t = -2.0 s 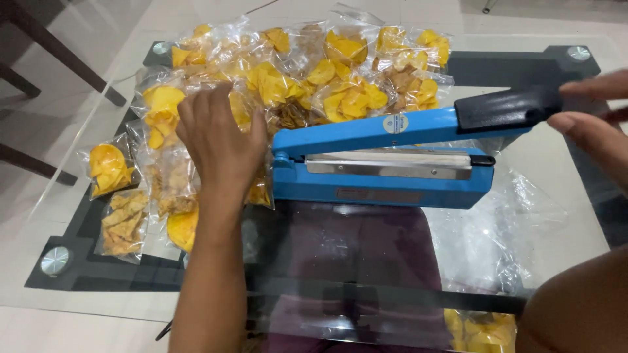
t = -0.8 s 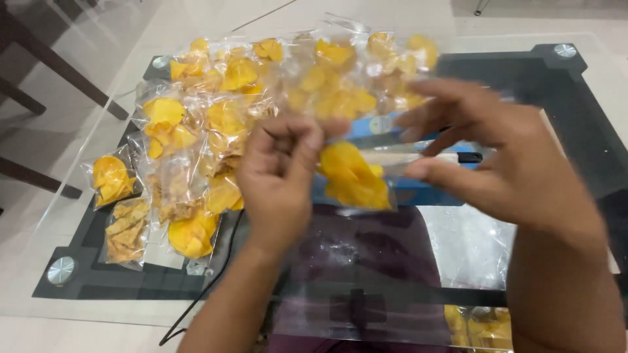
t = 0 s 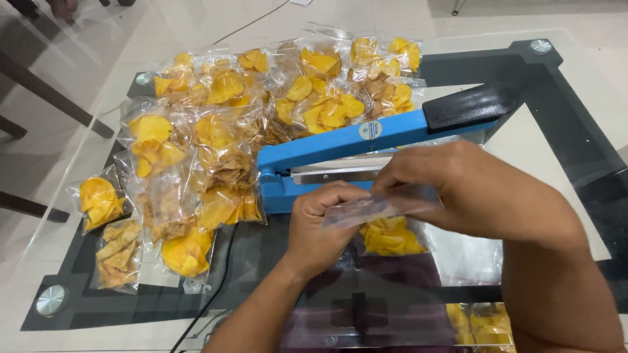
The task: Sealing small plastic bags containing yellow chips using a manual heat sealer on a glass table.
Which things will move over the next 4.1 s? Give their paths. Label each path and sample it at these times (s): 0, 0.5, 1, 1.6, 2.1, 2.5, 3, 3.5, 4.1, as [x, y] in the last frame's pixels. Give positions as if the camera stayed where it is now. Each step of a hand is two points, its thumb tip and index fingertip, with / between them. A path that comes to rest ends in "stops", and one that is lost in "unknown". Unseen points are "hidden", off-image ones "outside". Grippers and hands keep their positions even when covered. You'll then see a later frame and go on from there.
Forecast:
small clear bag of yellow chips: [390, 229] [388, 221] [401, 224] [434, 268] [400, 208] [393, 203] [386, 200] stops
blue heat sealer with black-handled lever: [378, 133] [378, 133] [378, 133] [378, 133] [377, 132] [379, 136] [380, 143] [379, 149] [378, 150]
left hand: [376, 209]/[373, 199] [373, 210]/[371, 192] [389, 215]/[394, 195] [431, 280]/[433, 261] [403, 219]/[394, 201] [395, 210]/[389, 195] [384, 201]/[386, 197] [382, 201]/[386, 198] [379, 197]/[385, 194]
right hand: [391, 214]/[377, 194] [394, 206]/[383, 185] [417, 175]/[406, 165] [497, 134]/[506, 120] [483, 87]/[501, 79] [474, 80]/[501, 82] [457, 90]/[491, 103] [444, 106]/[479, 115] [431, 112]/[455, 141]

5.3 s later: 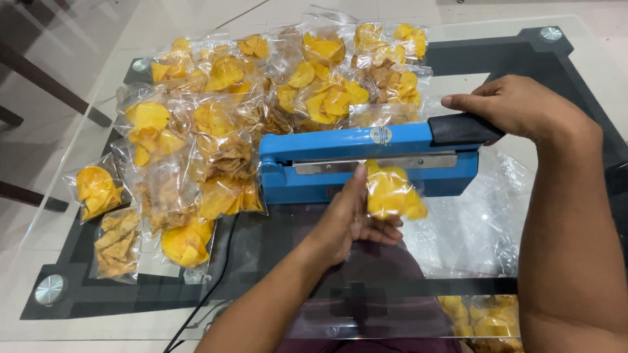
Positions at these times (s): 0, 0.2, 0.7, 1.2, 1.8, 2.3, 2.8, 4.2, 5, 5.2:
small clear bag of yellow chips: [392, 190] [396, 155] [395, 155] [398, 170] [399, 158] [393, 154] [391, 157] [394, 156] [396, 153] [393, 186]
left hand: [359, 168]/[399, 191] [338, 171]/[407, 177] [339, 172]/[409, 176] [361, 172]/[408, 192] [371, 191]/[410, 181] [361, 190]/[405, 173] [376, 191]/[400, 175] [384, 203]/[397, 170] [377, 196]/[392, 167] [395, 207]/[399, 191]

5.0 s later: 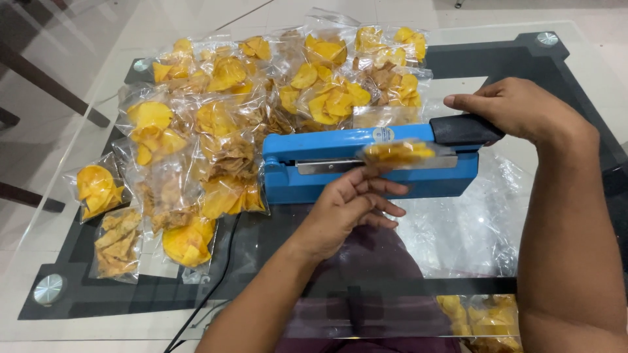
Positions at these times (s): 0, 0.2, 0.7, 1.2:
small clear bag of yellow chips: [397, 153] [395, 186] [393, 186] [392, 190]
left hand: [379, 195]/[394, 167] [397, 207]/[400, 191] [353, 171]/[361, 193] [388, 188]/[387, 180]
right hand: [442, 100]/[465, 123] [444, 100]/[466, 124] [443, 100]/[465, 124] [450, 90]/[468, 112]

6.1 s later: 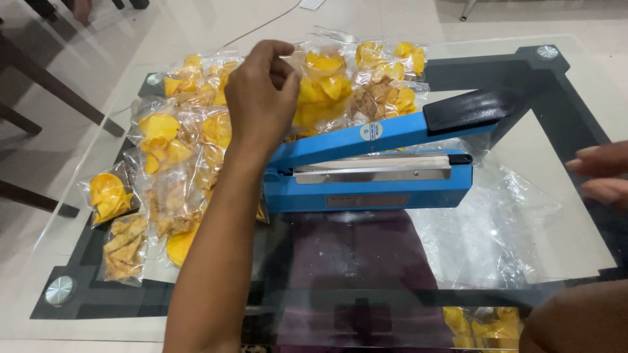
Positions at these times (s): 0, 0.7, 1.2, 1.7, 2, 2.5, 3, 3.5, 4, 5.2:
fuller clear bag of yellow chips: [320, 98] [410, 196] [409, 165] [407, 155] [395, 191] [413, 172] [404, 185] [389, 209] [393, 202] [393, 205]
left hand: [295, 71]/[291, 53] [415, 181]/[422, 166] [409, 159]/[392, 110] [380, 181]/[380, 172] [365, 184]/[368, 166] [383, 204]/[380, 170] [368, 182]/[365, 160] [379, 195]/[379, 172] [373, 187]/[375, 185] [386, 197]/[388, 190]
right hand: [563, 199]/[559, 159] [427, 216]/[419, 134] [432, 150]/[425, 131] [440, 144]/[449, 98] [430, 171]/[422, 160] [432, 128]/[441, 111] [460, 188]/[459, 175] [412, 194]/[407, 193] [422, 196]/[414, 186] [410, 199]/[419, 206]

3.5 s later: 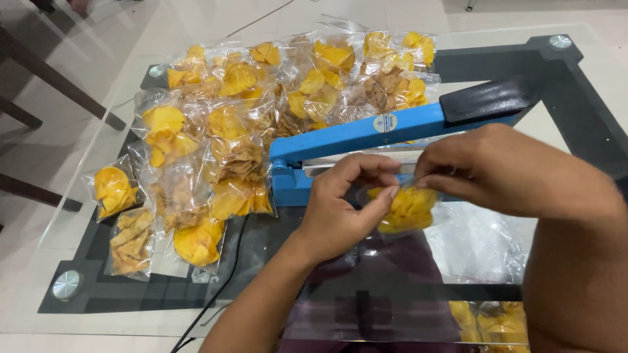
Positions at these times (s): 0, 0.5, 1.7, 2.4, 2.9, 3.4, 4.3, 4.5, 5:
fuller clear bag of yellow chips: [404, 204] [408, 197] [408, 200] [407, 209] [421, 204] [430, 196] [441, 209] [443, 211] [431, 196]
left hand: [394, 190]/[396, 165] [389, 181]/[391, 179] [401, 191]/[403, 184] [403, 191]/[405, 189] [416, 216]/[418, 183] [424, 228]/[425, 198] [430, 243]/[435, 222] [432, 246]/[438, 224] [434, 226]/[434, 210]
right hand: [427, 188]/[421, 187] [438, 190]/[428, 180] [425, 194]/[434, 201] [419, 197]/[438, 202] [441, 194]/[432, 186] [451, 179]/[454, 177] [453, 175]/[470, 186] [452, 170]/[464, 165] [510, 83]/[533, 72]

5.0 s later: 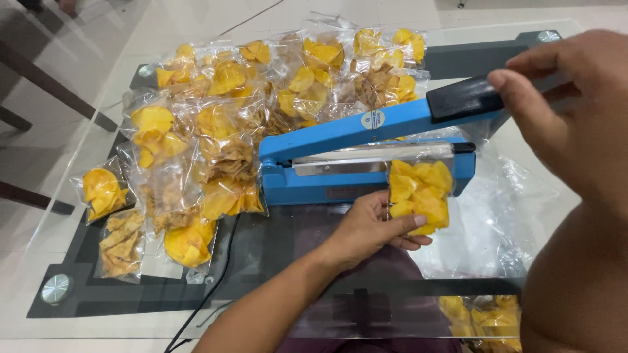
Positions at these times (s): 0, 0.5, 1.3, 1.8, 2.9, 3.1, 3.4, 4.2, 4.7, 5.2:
fuller clear bag of yellow chips: [420, 192] [401, 179] [382, 185] [382, 186] [384, 183] [385, 186] [387, 178] [385, 182] [382, 188] [385, 179]
blue heat sealer with black-handled lever: [380, 123] [380, 124] [384, 141] stops
left hand: [423, 222]/[424, 206] [410, 198]/[409, 189] [385, 202]/[388, 193] [364, 182]/[391, 187] [352, 187]/[394, 194] [372, 194]/[391, 195] [350, 185]/[395, 198] [357, 189]/[400, 202] [382, 205]/[404, 214] [352, 188]/[400, 202]
right hand: [494, 77]/[517, 66] [481, 66]/[513, 77] [459, 96]/[496, 110] [447, 103]/[461, 126] [440, 108]/[452, 129] [440, 106]/[453, 131] [439, 107]/[451, 130] [441, 107]/[456, 131] stops

